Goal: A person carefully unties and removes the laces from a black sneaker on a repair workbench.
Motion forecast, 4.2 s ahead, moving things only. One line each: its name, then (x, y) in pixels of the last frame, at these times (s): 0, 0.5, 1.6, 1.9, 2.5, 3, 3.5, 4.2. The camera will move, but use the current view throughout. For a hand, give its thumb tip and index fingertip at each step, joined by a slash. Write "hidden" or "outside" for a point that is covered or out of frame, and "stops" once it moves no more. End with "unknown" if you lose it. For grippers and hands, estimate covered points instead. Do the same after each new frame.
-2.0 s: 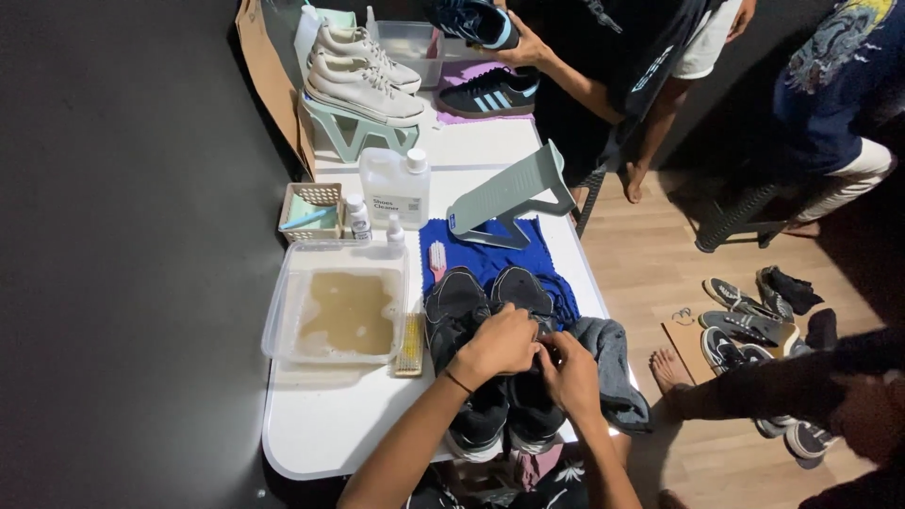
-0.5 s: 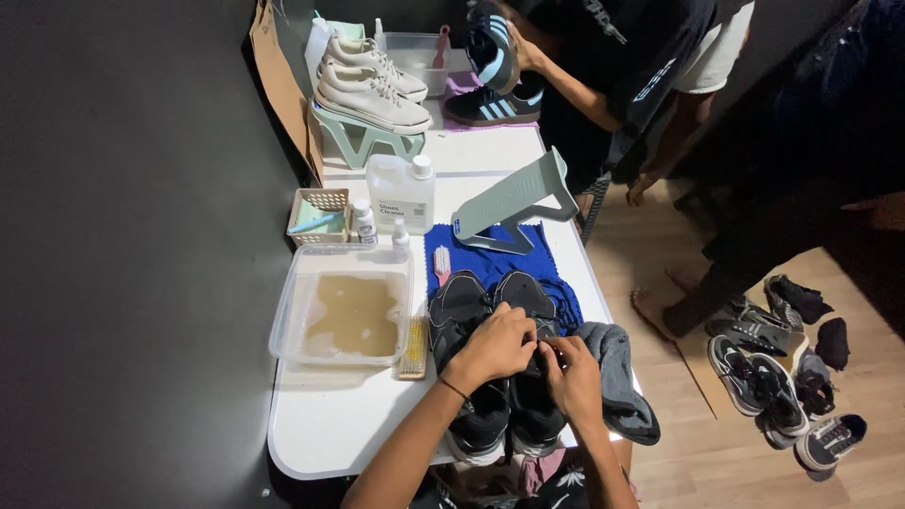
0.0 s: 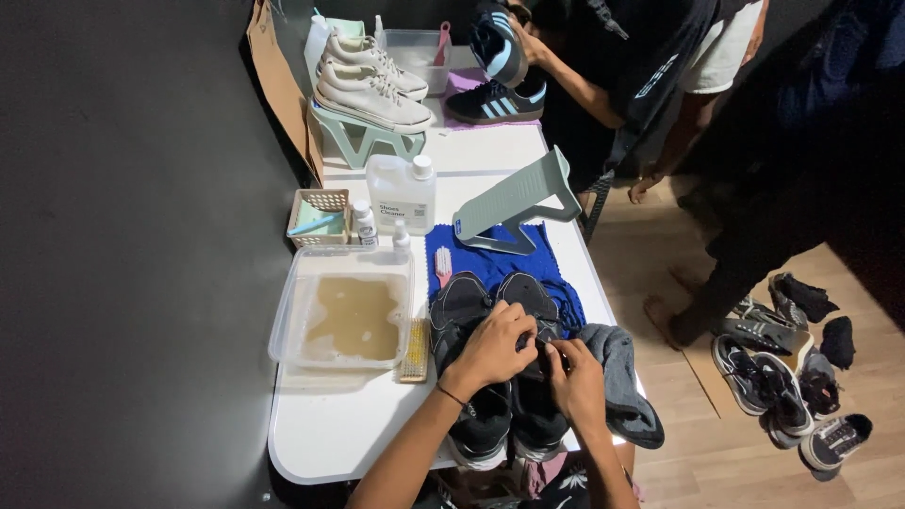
black shoelace: (542, 339) (529, 333) (526, 329) (528, 327) (532, 327) (541, 322) (520, 323) (522, 323)
left hand: (531, 337)/(525, 339) (419, 308)/(420, 302) (523, 337)/(518, 330) (523, 332)/(523, 330) (523, 324)/(509, 335) stops
right hand: (548, 346)/(546, 346) (545, 347)/(546, 342) (524, 335)/(529, 337) (525, 335)/(529, 337) (543, 326)/(539, 327) (557, 320)/(553, 316) (516, 339)/(510, 306) (524, 339)/(516, 315)

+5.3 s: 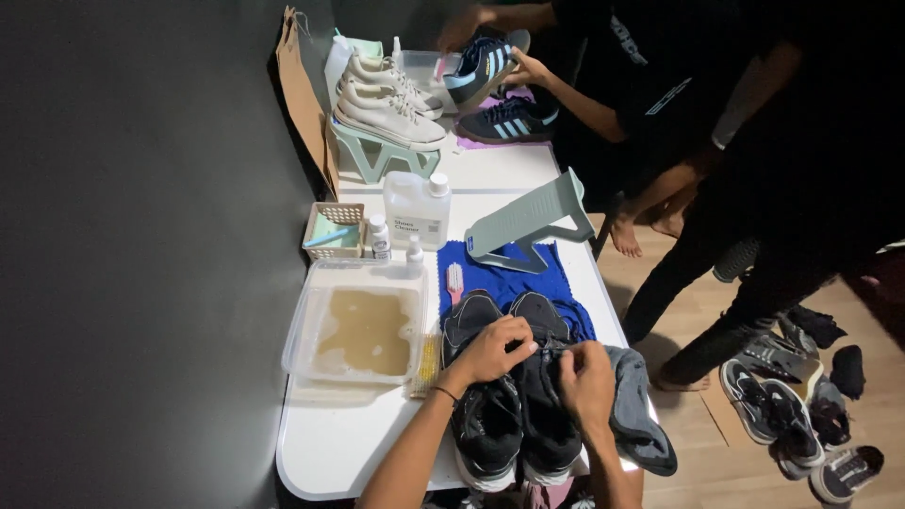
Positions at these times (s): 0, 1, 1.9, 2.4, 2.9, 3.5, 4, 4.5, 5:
black shoelace: (552, 346) (547, 346) (542, 345) (550, 338) (530, 332) (535, 338) (542, 346) (542, 346) (545, 339)
left hand: (536, 345)/(520, 355) (535, 343)/(516, 354) (534, 343)/(516, 353) (524, 346)/(527, 331) (523, 344)/(525, 323) (527, 344)/(529, 330) (530, 345)/(539, 337) (535, 338)/(532, 342) (522, 324)/(519, 321)
right hand: (566, 355)/(566, 360) (558, 355)/(563, 363) (542, 360)/(546, 366) (576, 351)/(585, 337) (533, 343)/(537, 339) (537, 353)/(545, 339) (540, 364)/(551, 351) (544, 365)/(551, 354) (561, 358)/(559, 344)

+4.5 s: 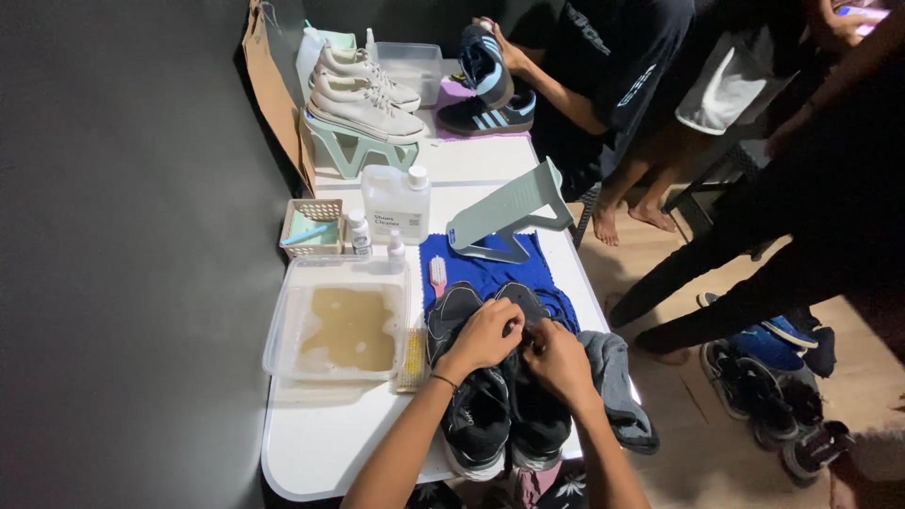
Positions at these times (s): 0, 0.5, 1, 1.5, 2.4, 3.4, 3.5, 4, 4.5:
left hand: (519, 327)/(517, 331) (506, 314)/(502, 311) (486, 299)/(485, 304) (533, 342)/(533, 329) (533, 326)/(542, 315) (528, 319)/(527, 322) (530, 319)/(529, 321) (514, 312)/(511, 316) (494, 287)/(494, 275)
right hand: (529, 354)/(535, 343) (546, 346)/(544, 332) (548, 346)/(548, 335) (544, 346)/(546, 336) (547, 344)/(548, 336) (547, 345)/(548, 337) (548, 345)/(548, 336) (553, 346)/(553, 333) (548, 345)/(543, 329)

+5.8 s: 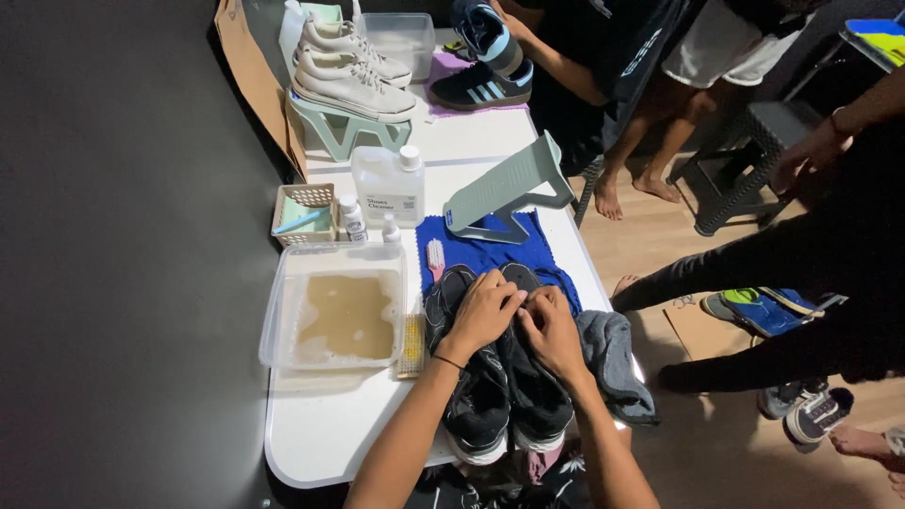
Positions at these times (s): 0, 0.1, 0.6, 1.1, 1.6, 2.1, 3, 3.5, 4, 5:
right hand: (520, 311)/(529, 318) (517, 313)/(525, 315) (540, 307)/(538, 311) (540, 306)/(536, 306) (526, 310)/(524, 310) (540, 301)/(551, 291) (550, 302)/(560, 293) (549, 306)/(548, 306) (521, 319)/(521, 309) (523, 321)/(522, 315)

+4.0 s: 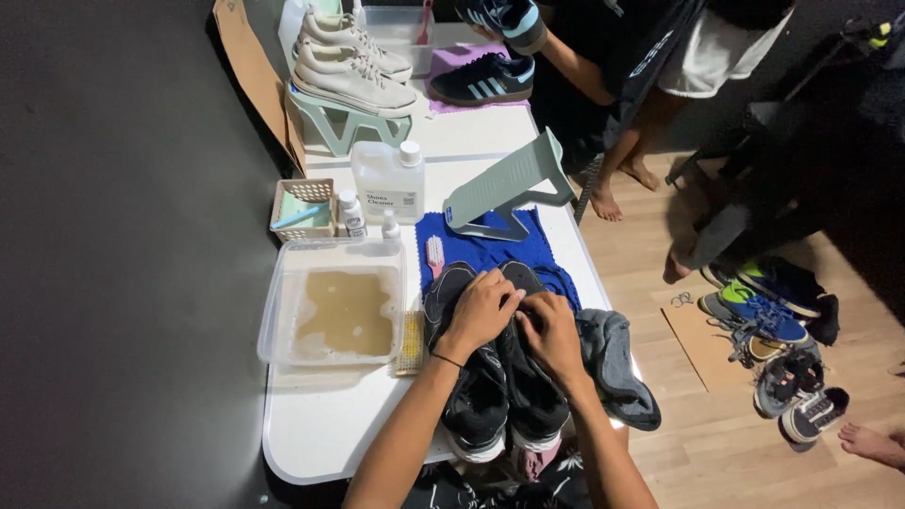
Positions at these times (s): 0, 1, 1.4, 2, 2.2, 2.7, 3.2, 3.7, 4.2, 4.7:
black shoelace: (525, 305) (523, 306) (544, 305) (525, 302) (537, 304) (525, 304) (548, 307) (539, 306) (525, 314) (540, 316)
left hand: (521, 290)/(508, 302) (520, 292)/(509, 304) (521, 291)/(510, 302) (520, 291)/(509, 302) (520, 290)/(509, 301) (520, 289)/(508, 302) (521, 288)/(508, 303) (520, 290)/(507, 304) (529, 302)/(522, 313) (531, 306)/(515, 320)
right hand: (519, 316)/(520, 306) (521, 318)/(521, 312) (562, 306)/(564, 307) (526, 314)/(526, 308) (546, 309)/(547, 309) (526, 317)/(523, 311) (556, 306)/(559, 305) (542, 316)/(547, 307) (524, 323)/(519, 318) (544, 318)/(545, 308)

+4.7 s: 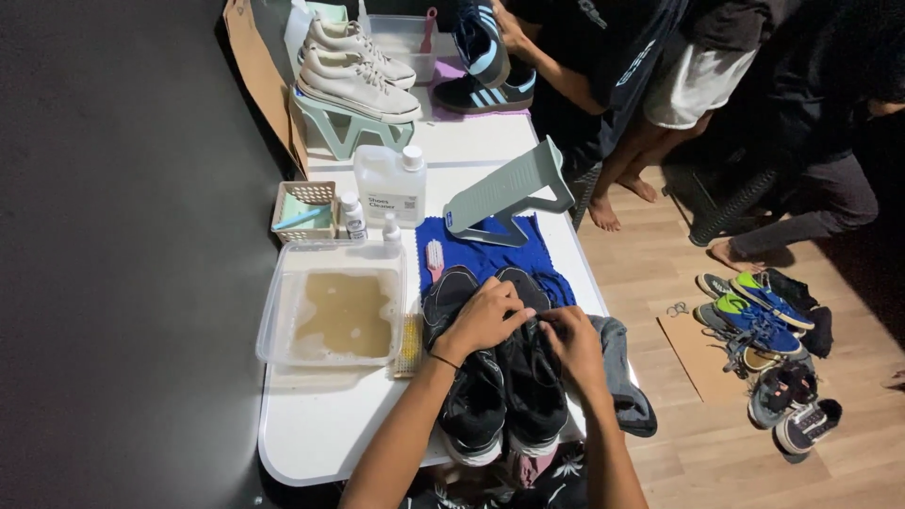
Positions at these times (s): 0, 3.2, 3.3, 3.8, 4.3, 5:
black shoelace: (539, 322) hidden hidden (710, 461) (572, 395) (542, 304)
left hand: (531, 312)/(515, 326) (533, 316)/(535, 314) (534, 318)/(535, 314) (534, 324)/(536, 320) (529, 310)/(533, 308) (535, 313)/(539, 314)

